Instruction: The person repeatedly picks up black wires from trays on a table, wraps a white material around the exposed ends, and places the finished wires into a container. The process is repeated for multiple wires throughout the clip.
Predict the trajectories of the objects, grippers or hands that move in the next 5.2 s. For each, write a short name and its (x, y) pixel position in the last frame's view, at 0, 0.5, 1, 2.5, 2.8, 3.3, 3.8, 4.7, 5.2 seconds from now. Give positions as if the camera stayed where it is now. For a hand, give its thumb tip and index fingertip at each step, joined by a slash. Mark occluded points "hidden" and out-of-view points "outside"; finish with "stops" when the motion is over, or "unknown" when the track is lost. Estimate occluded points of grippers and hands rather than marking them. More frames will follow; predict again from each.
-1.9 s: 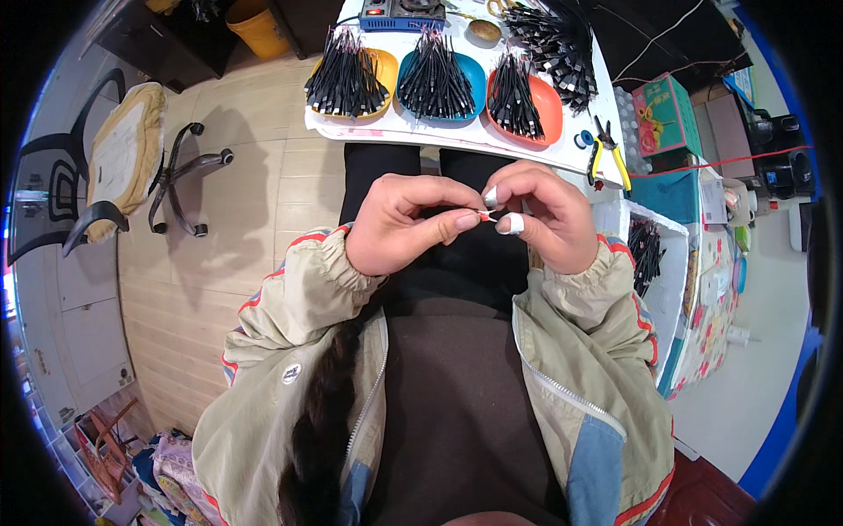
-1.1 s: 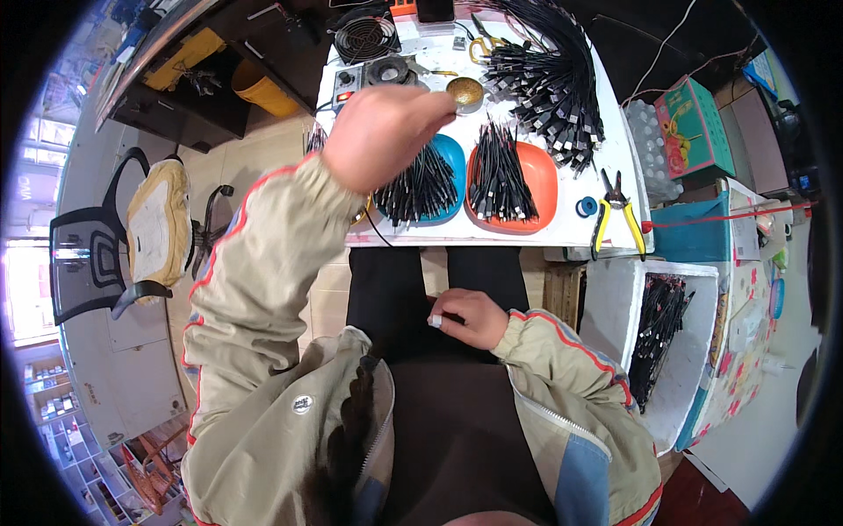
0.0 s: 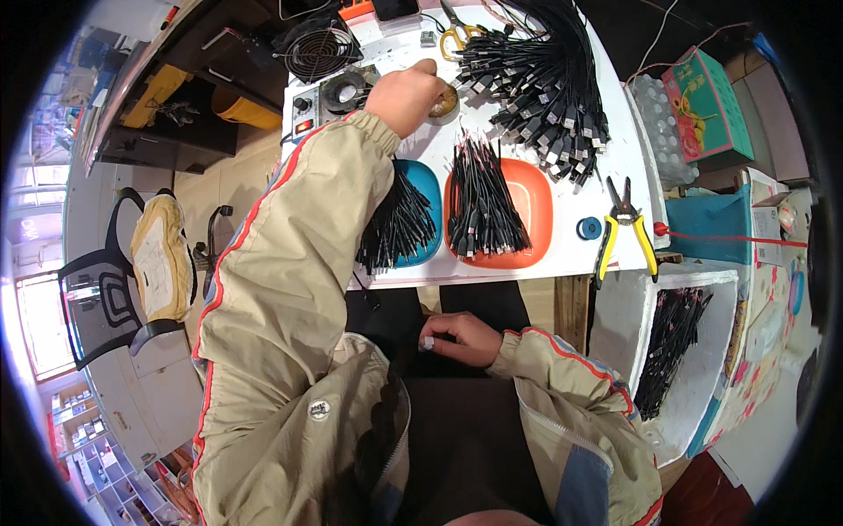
black multi-head cable: (360, 280) (343, 278) (348, 274) (658, 502) (775, 395) hidden hidden hidden hidden
black wire bundle with connectors: hidden hidden hidden hidden hidden hidden hidden (311, 276) (338, 339)
short black wire: hidden hidden hidden hidden hidden hidden hidden (418, 148) (365, 340)
left hand: (434, 99)/(434, 95) (334, 95)/(330, 88) (335, 93)/(334, 89) (446, 398)/(465, 350) (385, 309)/(392, 292) (318, 255)/(317, 249) (312, 195)/(311, 195) (307, 272)/(318, 265) (322, 324)/(331, 309)
right hand: (426, 346)/(426, 343) (426, 342)/(425, 339) (426, 343)/(424, 341) (691, 507)/(671, 477) (751, 419)/(749, 414) (710, 292)/(712, 292) (416, 198)/(430, 195) (407, 147)/(413, 145) (362, 328)/(365, 317)

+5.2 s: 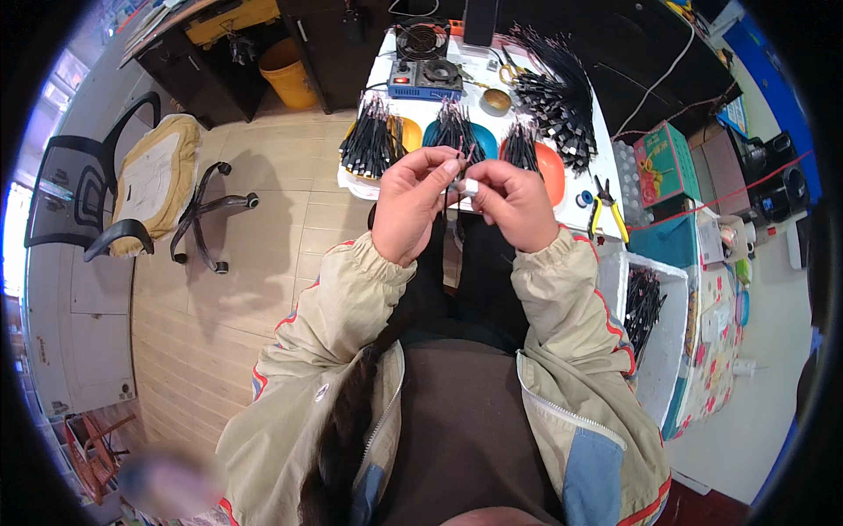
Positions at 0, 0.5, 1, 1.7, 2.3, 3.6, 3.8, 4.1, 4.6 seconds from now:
black wire bundle with connectors: (449, 184) (481, 228) (506, 220) (502, 223) (502, 221) (497, 195) (504, 187) (513, 196) (514, 201)
short black wire: hidden hidden hidden hidden hidden (509, 189) (501, 206) hidden hidden
left hand: (449, 162)/(455, 156) (493, 197)/(500, 199) (495, 213)/(502, 214) (489, 224)/(496, 229) (491, 231)/(501, 223) (495, 173)/(506, 170) (501, 186)/(512, 183) (505, 198)/(512, 192) (507, 206)/(513, 197)
right hand: (469, 181)/(466, 181) (514, 197)/(514, 190) (528, 218)/(527, 210) (519, 213)/(513, 199) (510, 208)/(490, 194) (506, 213)/(504, 206) (495, 228)/(491, 216) (527, 212)/(530, 202) (527, 208)/(529, 197)

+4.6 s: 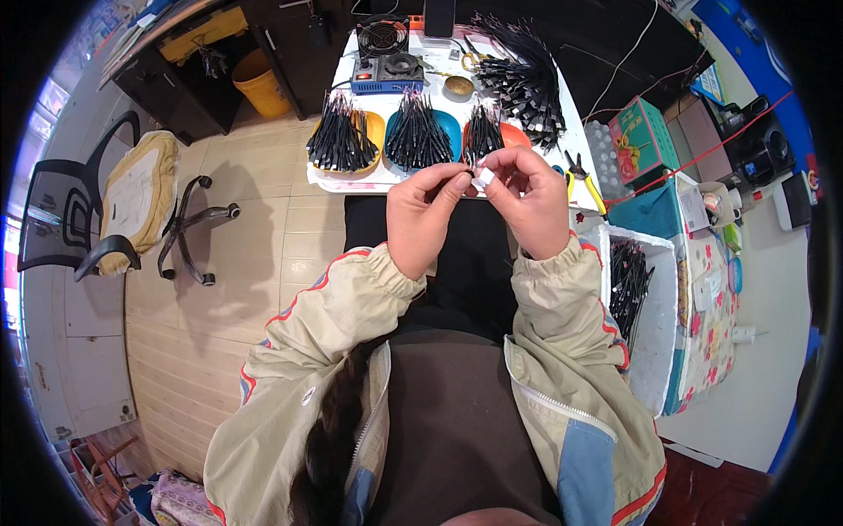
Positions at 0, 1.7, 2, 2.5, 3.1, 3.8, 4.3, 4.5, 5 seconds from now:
black wire bundle with connectors: (472, 174) (467, 190) (456, 186) (457, 193) (454, 165) (453, 195) (448, 188) (465, 192) (468, 208)
long black USB cable: hidden hidden hidden (560, 75) (560, 86) (467, 176) (467, 209) hidden hidden
left hand: (465, 179)/(471, 170) (460, 195)/(467, 204) (452, 189)/(461, 197) (453, 198)/(462, 206) (449, 161)/(462, 171) (447, 199)/(461, 214) (444, 189)/(464, 199) (457, 200)/(465, 191) (461, 211)/(475, 219)
right hand: (485, 179)/(487, 168) (539, 89)/(548, 94) (549, 89)/(557, 95) (554, 84)/(563, 87) (556, 66)/(561, 70) (525, 220)/(517, 215) (490, 188)/(493, 178) (477, 194)/(486, 189) (493, 209)/(485, 204)

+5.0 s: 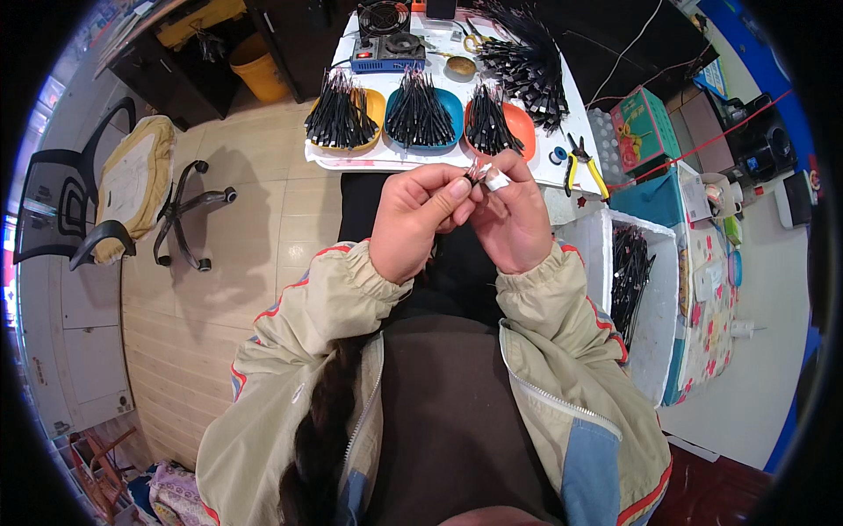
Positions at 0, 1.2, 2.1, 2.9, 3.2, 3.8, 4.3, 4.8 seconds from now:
black wire bundle with connectors: (473, 180) (471, 199) (467, 211) (475, 213) (478, 215) (478, 222) (467, 230) (435, 208)
left hand: (465, 184)/(479, 192) (468, 201)/(477, 208) (462, 216)/(468, 228) (461, 223)/(464, 211) (467, 228)/(466, 217) (470, 230)/(473, 233) (455, 235)/(463, 240) (430, 218)/(441, 214)
right hand: (499, 182)/(490, 177) (481, 187)/(476, 159) (509, 187)/(496, 182) (490, 216)/(486, 211) (493, 218)/(495, 209) (497, 224)/(498, 210) (485, 227)/(477, 206) (495, 225)/(494, 218)

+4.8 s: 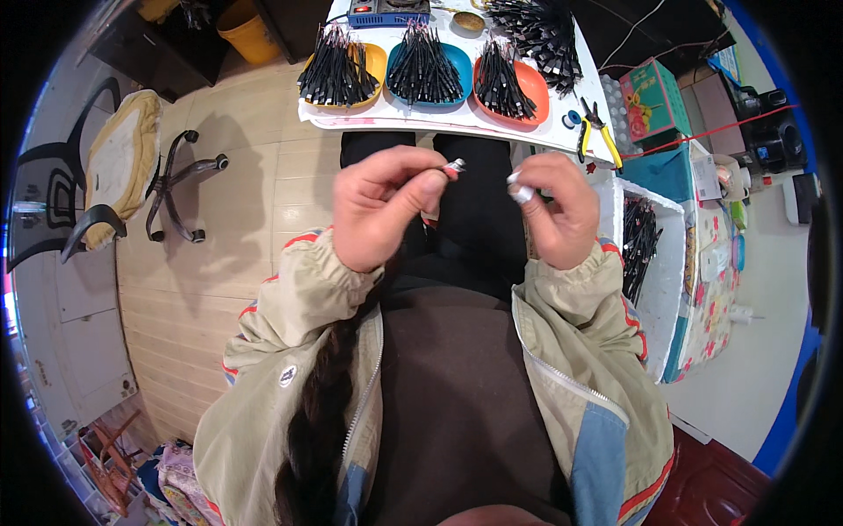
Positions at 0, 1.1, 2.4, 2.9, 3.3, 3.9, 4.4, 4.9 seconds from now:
black wire bundle with connectors: (449, 171) (470, 192) (486, 191) (495, 160) (407, 79) (376, 130) (382, 122) (370, 122)
left hand: (443, 183)/(455, 178) (459, 193)/(467, 192) (472, 197)/(484, 191) (484, 169)/(488, 156) (473, 19)/(478, 12) (465, 27)/(468, 27) (466, 15)/(472, 13) outside
right hand: (512, 191)/(513, 183) (497, 197)/(502, 175) (496, 198)/(503, 179) (506, 170)/(509, 145) (469, 178)/(466, 181) (459, 187)/(462, 184) stops

